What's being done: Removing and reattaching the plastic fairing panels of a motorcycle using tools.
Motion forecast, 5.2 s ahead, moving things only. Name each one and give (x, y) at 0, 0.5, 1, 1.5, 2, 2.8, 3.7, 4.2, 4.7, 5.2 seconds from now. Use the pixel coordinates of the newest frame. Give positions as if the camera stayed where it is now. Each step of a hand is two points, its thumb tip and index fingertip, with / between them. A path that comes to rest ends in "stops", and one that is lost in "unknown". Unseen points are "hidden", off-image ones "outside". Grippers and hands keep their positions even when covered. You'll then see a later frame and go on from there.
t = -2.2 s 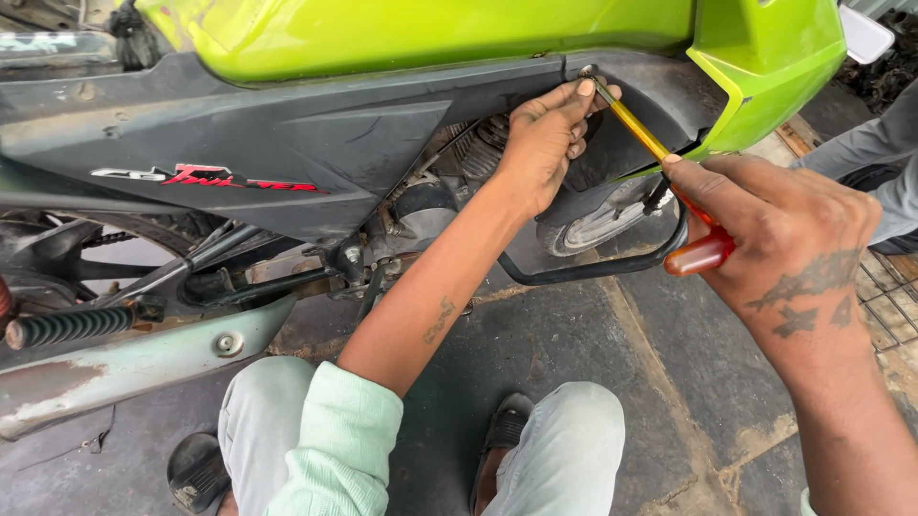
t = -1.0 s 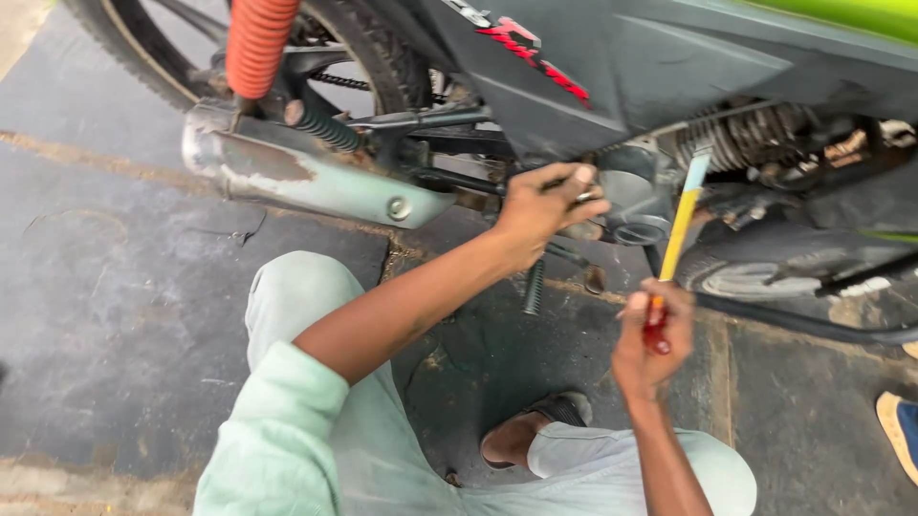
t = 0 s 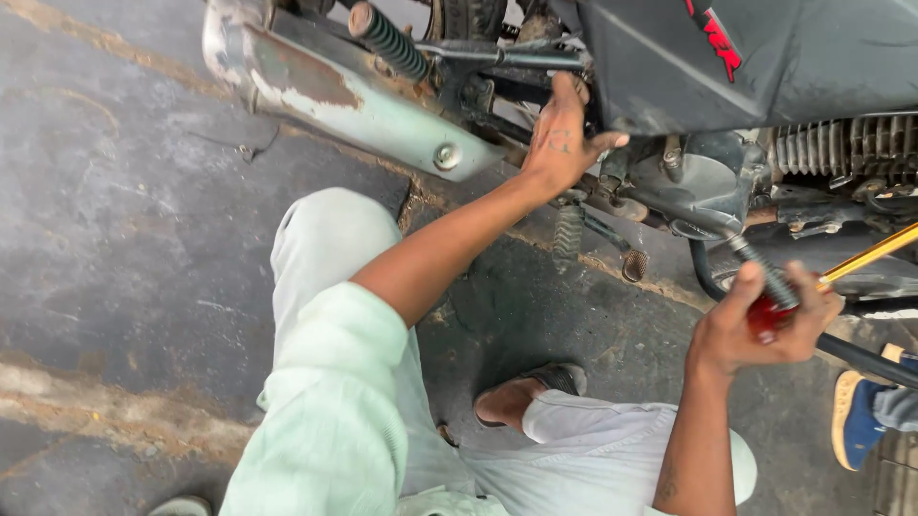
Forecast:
red and yellow T-handle screwdriver: (825, 281) (871, 211) (685, 250) (556, 228) (573, 225) (577, 177) (588, 130) (588, 124) (597, 121) (608, 140)
metal kick-start lever: (713, 229) (747, 172) (764, 165) stops
left hand: (625, 137)/(577, 93) (627, 143)/(569, 112) (637, 163)/(594, 166) (577, 209)/(583, 230) (594, 211)/(596, 241) (599, 151)/(588, 159) (620, 131)/(618, 128) (626, 134)/(609, 118) (628, 121)/(598, 109) (645, 129)/(650, 116)
right hand: (745, 266)/(780, 264) (824, 173)/(842, 188) (614, 276)/(616, 263) (599, 251)/(609, 226) (596, 233)/(600, 202) (638, 160)/(628, 167) (636, 129)/(634, 120) (643, 111)/(653, 139) (658, 111)/(663, 136) (662, 113)/(655, 130)

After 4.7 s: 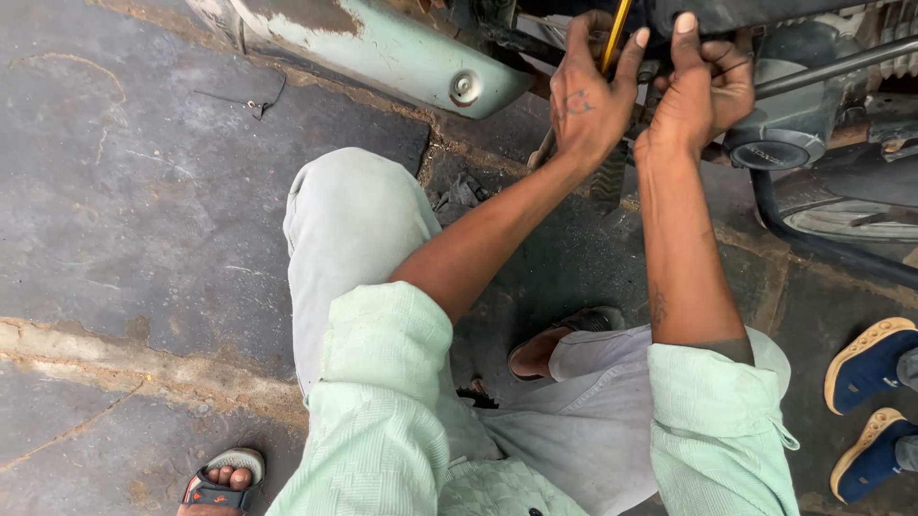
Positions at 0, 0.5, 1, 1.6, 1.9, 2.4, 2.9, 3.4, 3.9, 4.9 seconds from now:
red and yellow T-handle screwdriver: (614, 40) (628, 64) (637, 133) (649, 152) (655, 152) (633, 172) (637, 181) (637, 195) (635, 194) (635, 180)
left hand: (652, 37)/(616, 26) (673, 47)/(680, 30) (686, 53)/(684, 25) (672, 56)/(673, 28) (672, 53)/(670, 33) (669, 66)/(656, 43) (676, 75)/(664, 47) (684, 88)/(679, 53) (687, 91)/(686, 47) (665, 79)/(658, 54)
right hand: (690, 21)/(696, 55) (695, 23)/(685, 46) (629, 166)/(646, 129) (630, 187)/(654, 166) (636, 187)/(662, 163) (660, 190)/(637, 180) (645, 247)/(610, 240) (614, 245)/(631, 246) (611, 248)/(622, 240) (619, 242)/(647, 232)

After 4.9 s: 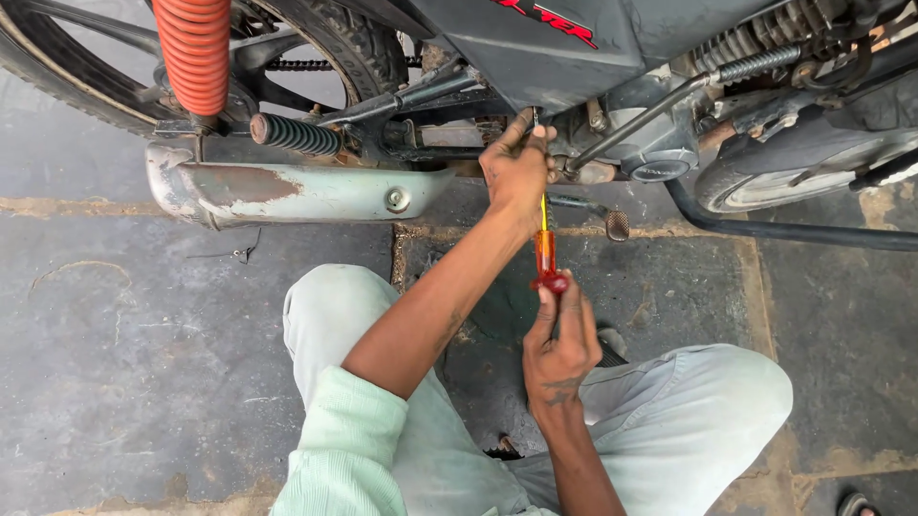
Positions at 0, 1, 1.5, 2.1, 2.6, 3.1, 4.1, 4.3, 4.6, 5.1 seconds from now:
red and yellow T-handle screwdriver: (545, 226) (541, 241) (538, 245) (534, 234) (545, 233) (550, 232) (544, 236) (539, 237) (542, 230) (540, 224)
left hand: (544, 133)/(534, 111) (545, 135)/(531, 112) (540, 136)/(532, 116) (538, 132)/(529, 116) (541, 140)/(526, 118) (546, 137)/(529, 114) (542, 138)/(531, 122) (542, 135)/(531, 124) (525, 131)/(499, 122) (487, 100)/(534, 119)
right hand: (543, 289)/(566, 273) (555, 298)/(578, 272) (552, 293)/(564, 273) (561, 295)/(538, 301) (555, 284)/(544, 284) (569, 288)/(530, 297) (576, 293)/(543, 295) (568, 293)/(538, 306) (522, 270)/(562, 240) (522, 252)/(550, 228)

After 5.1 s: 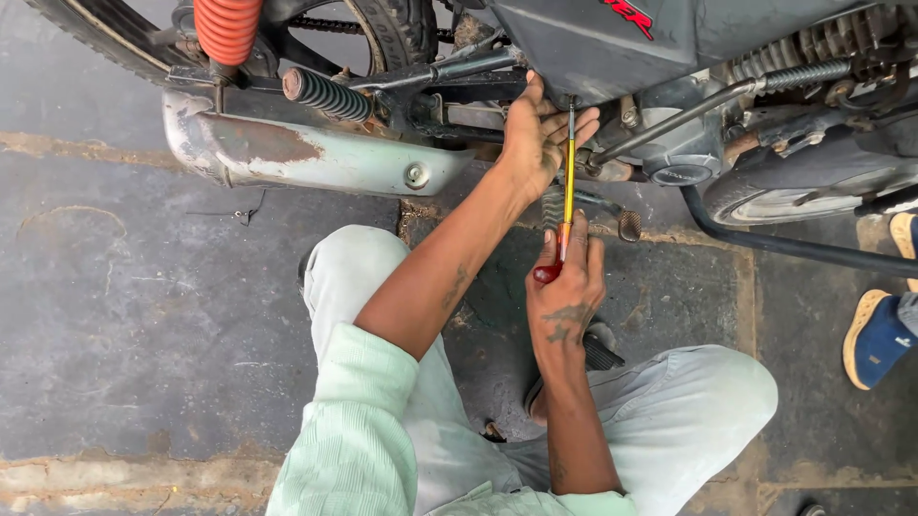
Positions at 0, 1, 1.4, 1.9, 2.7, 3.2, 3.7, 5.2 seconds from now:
left hand: (528, 73)/(571, 100) (571, 97)/(562, 102) (574, 99)/(561, 102) (572, 105)/(563, 104) (575, 109)/(561, 98) stops
right hand: (549, 233)/(580, 212) (592, 226)/(564, 221) (525, 284)/(571, 267) (594, 275)/(558, 277) (595, 271)/(561, 283) (559, 279)/(586, 272) (567, 268)/(604, 257) (564, 250)/(578, 255)

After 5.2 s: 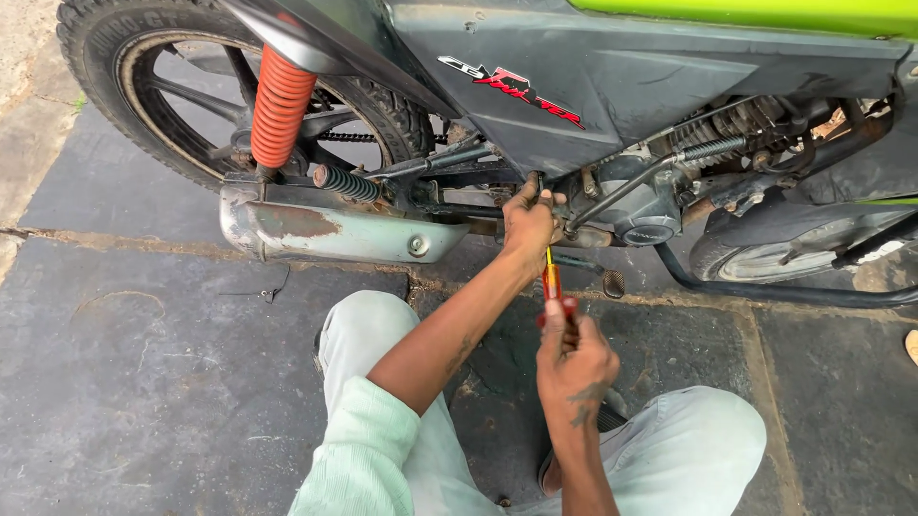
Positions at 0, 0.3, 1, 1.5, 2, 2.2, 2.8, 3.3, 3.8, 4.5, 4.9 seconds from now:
right hand: (545, 311)/(560, 315) (572, 324)/(576, 325) (563, 327)/(563, 332) (554, 308)/(556, 307) (511, 331)/(547, 307) (533, 311)/(554, 306) (531, 335)/(565, 309) (563, 321)/(588, 301) (558, 307)/(545, 298) (563, 327)/(554, 335) (566, 322)/(532, 330)

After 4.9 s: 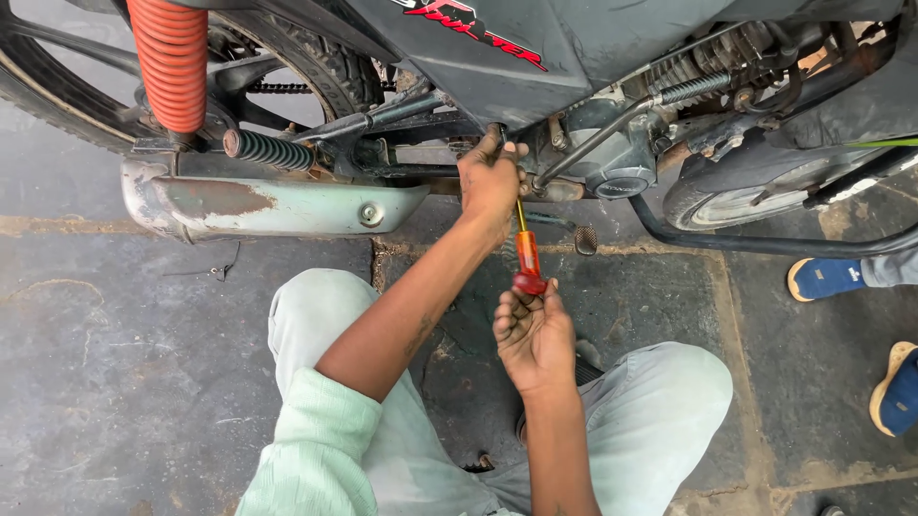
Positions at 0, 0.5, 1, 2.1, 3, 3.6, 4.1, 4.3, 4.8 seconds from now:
red and yellow T-handle screwdriver: (524, 229) (511, 229) (510, 232) (511, 233) (507, 232) (500, 226) stops
left hand: (513, 146)/(499, 126) (505, 142)/(490, 123) (503, 146)/(485, 124) (505, 145)/(490, 125) (506, 144)/(502, 127) (487, 261)/(529, 277) (496, 294)/(514, 281) (501, 291)/(504, 282) (498, 302)/(513, 284)
right hand: (542, 287)/(507, 296) (495, 296)/(531, 288) (520, 295)/(539, 286) (528, 299)/(517, 298) (499, 273)/(519, 232) (462, 275)/(492, 221) (474, 295)/(483, 241) (488, 295)/(488, 241) (483, 293)/(487, 242)

